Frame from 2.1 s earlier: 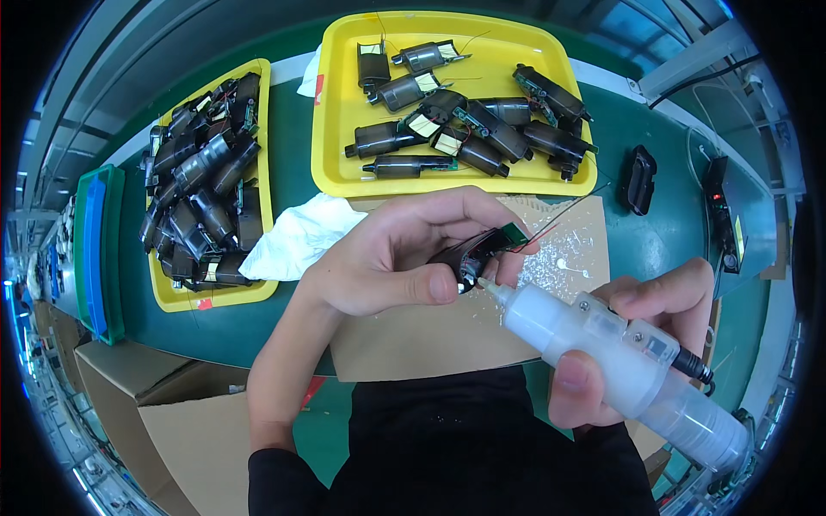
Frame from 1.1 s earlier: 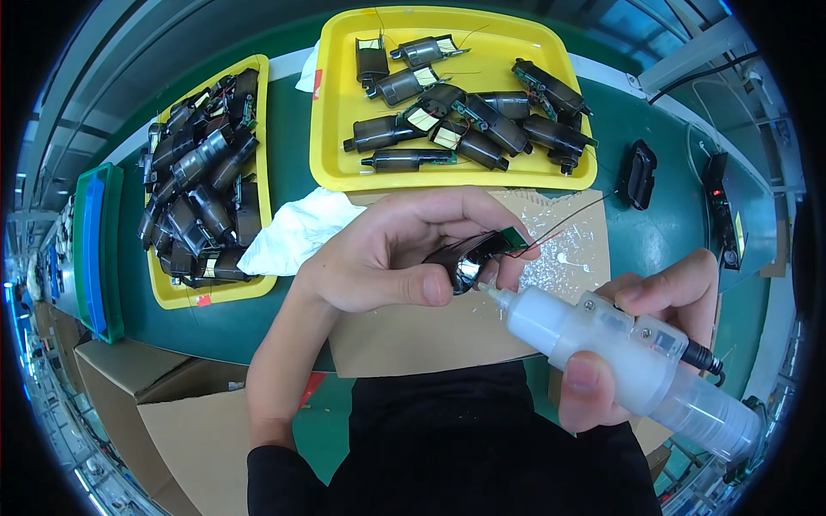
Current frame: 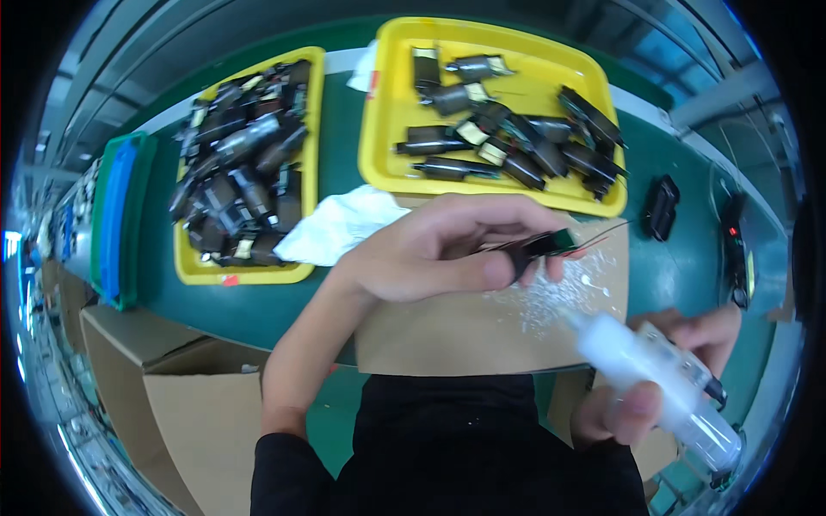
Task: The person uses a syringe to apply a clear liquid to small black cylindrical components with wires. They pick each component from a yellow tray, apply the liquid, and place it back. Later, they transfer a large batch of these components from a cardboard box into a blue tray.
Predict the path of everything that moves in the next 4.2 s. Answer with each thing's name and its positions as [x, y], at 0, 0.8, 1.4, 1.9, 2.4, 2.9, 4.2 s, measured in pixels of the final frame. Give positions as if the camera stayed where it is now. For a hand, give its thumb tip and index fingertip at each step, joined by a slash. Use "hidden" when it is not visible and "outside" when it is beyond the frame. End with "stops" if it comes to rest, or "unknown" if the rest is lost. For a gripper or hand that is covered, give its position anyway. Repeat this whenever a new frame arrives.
glue dispensing syringe: [656, 384] [611, 314] [630, 322] [656, 378] [645, 385] [637, 392] [633, 400]
black wired cylindrical component: [523, 252] [268, 203] stops
black wired cylindrical component: [449, 168] [449, 168] [432, 127] [531, 250] [533, 262] [529, 270] [514, 280]
left hand: [519, 281]/[555, 232] [399, 172]/[415, 140] [486, 155]/[477, 96] [524, 235]/[566, 212] [512, 298]/[556, 239] [527, 321]/[556, 245] [493, 352]/[549, 272]
right hand: [616, 375]/[679, 336] [559, 289]/[590, 278] [573, 288]/[610, 274] [623, 388]/[682, 319] [559, 392]/[662, 325] [553, 395]/[654, 333] [552, 418]/[667, 348]

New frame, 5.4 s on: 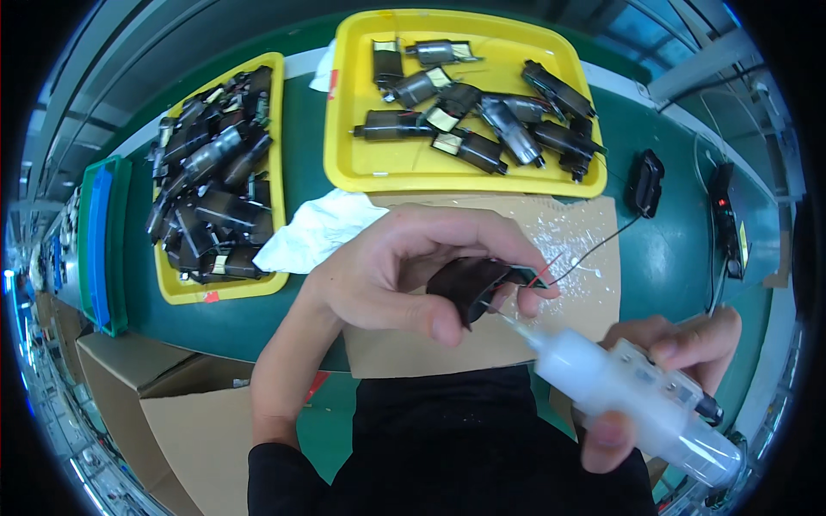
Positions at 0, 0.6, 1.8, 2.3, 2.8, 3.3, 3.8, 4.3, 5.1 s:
glue dispensing syringe: [632, 400] [603, 298] [672, 381] [661, 380] [656, 381] [655, 384] [654, 385] [655, 393] [653, 397]
black wired cylindrical component: [470, 284] [205, 161] [265, 181] stops
black wired cylindrical component: [391, 125] [391, 125] [506, 277] [497, 290] [488, 296] [486, 299] [482, 301] [480, 306] [487, 299]
left hand: [453, 366]/[530, 265] [210, 173]/[200, 133] [492, 304]/[542, 257] [473, 323]/[532, 277] [459, 342]/[534, 286] [457, 349]/[537, 289] [451, 355]/[534, 291] [449, 363]/[535, 299] [457, 337]/[541, 289]
right hand: [587, 423]/[676, 343] [551, 275]/[581, 262] [653, 379]/[682, 309] [631, 373]/[670, 316] [631, 376]/[670, 320] [622, 398]/[679, 315] [630, 389]/[684, 314] [621, 400]/[687, 313] [637, 447]/[699, 336]

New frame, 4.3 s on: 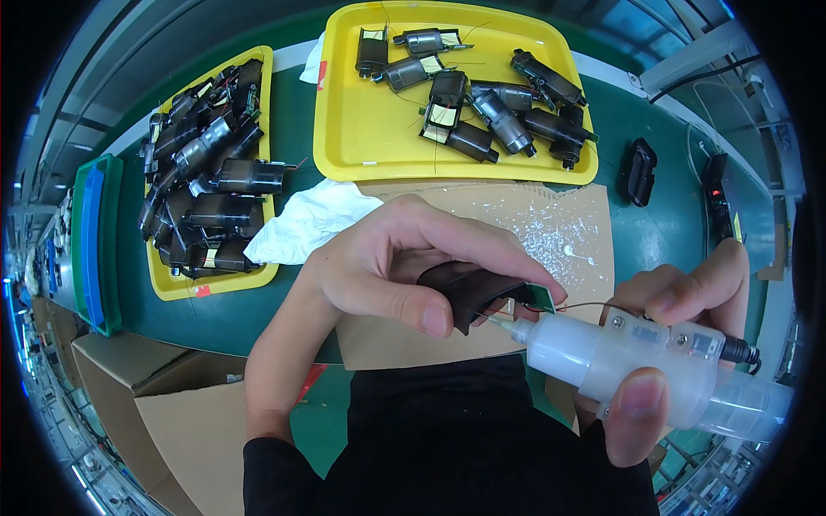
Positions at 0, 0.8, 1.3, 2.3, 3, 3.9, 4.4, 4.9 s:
glue dispensing syringe: [652, 374] [650, 379] [594, 277] [614, 289] [665, 308] [655, 359] [647, 360] [643, 363]
black wired cylindrical component: [467, 290] [473, 284] [373, 176] [191, 187] stops
black wired cylindrical component: [445, 99] [445, 99] [445, 99] [442, 73] [453, 135] [495, 254] [487, 259] [484, 262]
left hand: [435, 347]/[524, 282] [442, 320]/[530, 272] [380, 202]/[398, 128] [438, 84]/[428, 45] [466, 140]/[464, 74] [474, 295]/[524, 223] [466, 317]/[521, 240] [468, 323]/[521, 245]
right hand: [617, 381]/[681, 291] [636, 431]/[695, 316] [555, 258]/[577, 247] [558, 262]/[586, 253] [628, 272]/[652, 249] [611, 362]/[659, 279] [565, 373]/[645, 285] [551, 382]/[647, 288]

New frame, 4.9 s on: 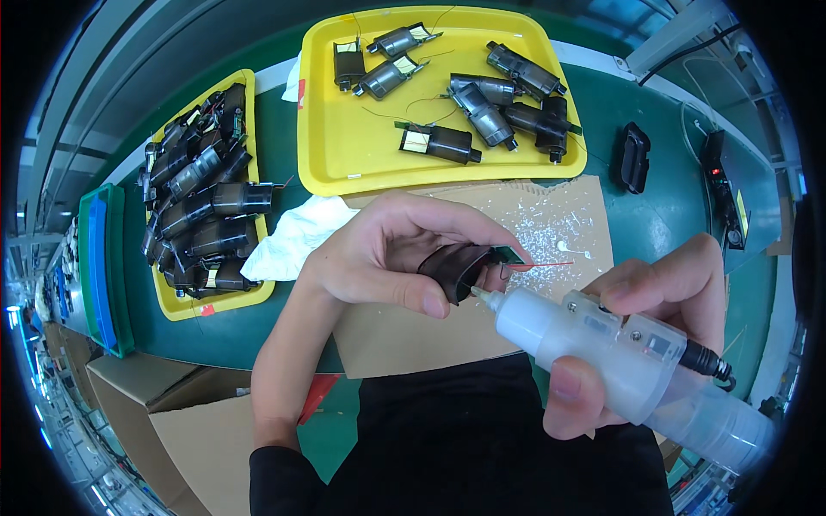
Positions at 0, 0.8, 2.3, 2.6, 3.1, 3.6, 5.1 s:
glue dispensing syringe: [625, 370] [622, 372] [629, 374] [649, 355] [582, 277] [580, 286] [644, 350]
black wired cylindrical component: [457, 270] [454, 271] [457, 276] [441, 193] [150, 235] stops
black wired cylindrical component: [441, 143] [441, 143] [441, 143] [441, 143] [441, 143] [441, 143] [446, 261]
left hand: [440, 332]/[500, 248] [442, 338]/[504, 253] [442, 338]/[507, 257] [449, 230]/[480, 164] [148, 257]/[140, 251] [401, 145]/[414, 114] [389, 243]/[505, 239]
right hand: [524, 391]/[629, 288] [530, 381]/[633, 282] [560, 395]/[664, 304] [614, 338]/[646, 286] [534, 262]/[558, 250] [523, 272]/[553, 258] [604, 322]/[662, 265]

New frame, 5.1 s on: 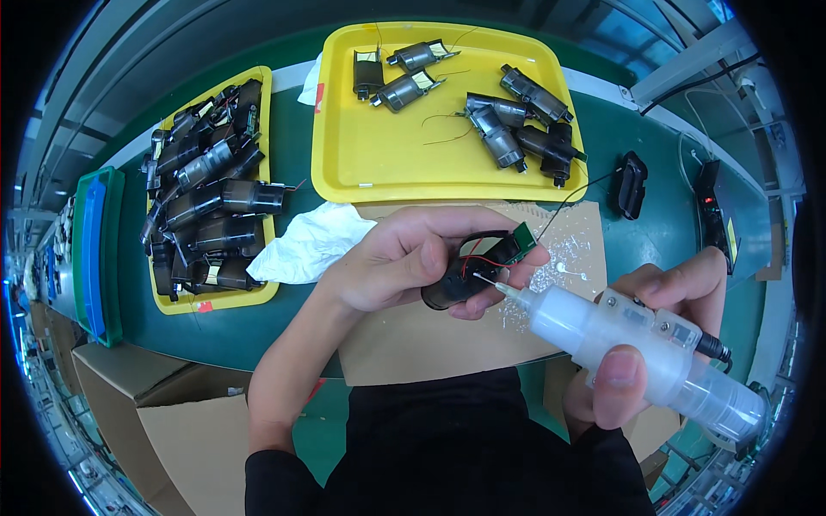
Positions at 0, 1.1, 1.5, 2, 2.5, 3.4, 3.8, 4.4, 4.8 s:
glue dispensing syringe: [640, 359] [634, 360] [629, 367] [628, 372] [629, 377] [630, 381] [641, 382] [570, 298] [572, 309]
black wired cylindrical component: [467, 273] [480, 279] [478, 285] [474, 292] [474, 295] [467, 297] [479, 286] [157, 258] [166, 261]
left hand: [429, 254]/[513, 256] [449, 279]/[520, 252] [454, 302]/[512, 266] [445, 311]/[513, 273] [445, 319]/[518, 272] [440, 326]/[515, 281] [444, 295]/[519, 261] [147, 241]/[137, 225] [151, 195]/[139, 180]
right hand: [608, 332]/[657, 286] [604, 347]/[652, 289] [613, 363]/[658, 300] [616, 372]/[659, 307] [619, 379]/[662, 312] [624, 394]/[667, 319] [643, 405]/[679, 325] [525, 281]/[545, 265] [518, 295]/[544, 273]

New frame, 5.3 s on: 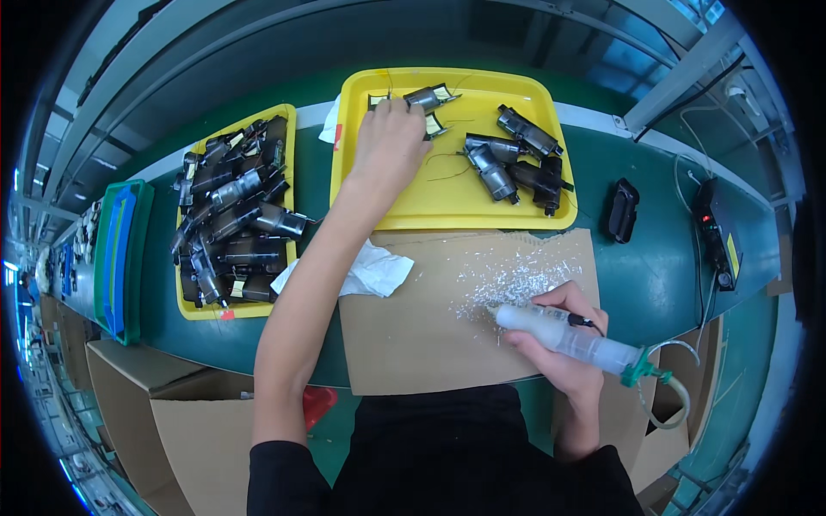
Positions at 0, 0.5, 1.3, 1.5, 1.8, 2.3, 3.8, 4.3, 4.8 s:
glue dispensing syringe: [568, 338] [622, 335] [595, 332] [591, 331] [587, 356] [584, 368] [592, 374] [607, 385] [569, 314]
black wired cylindrical component: [419, 126] [462, 246] [465, 276] [465, 276] [468, 278] [457, 287] [455, 290] [463, 270] [186, 212]
left hand: [427, 141]/[419, 112] [451, 217]/[506, 208] [442, 276]/[508, 252] [444, 285]/[505, 260] [446, 290]/[508, 262] [428, 322]/[508, 275] [433, 341]/[509, 282] [452, 290]/[512, 247] [202, 204]/[193, 186]
right hand: [510, 333]/[540, 309] [609, 316]/[618, 282] [565, 321]/[599, 281] [549, 322]/[600, 279] [528, 363]/[607, 304] [525, 384]/[609, 316] [546, 384]/[604, 324] [600, 399]/[641, 331] [524, 297]/[544, 282]

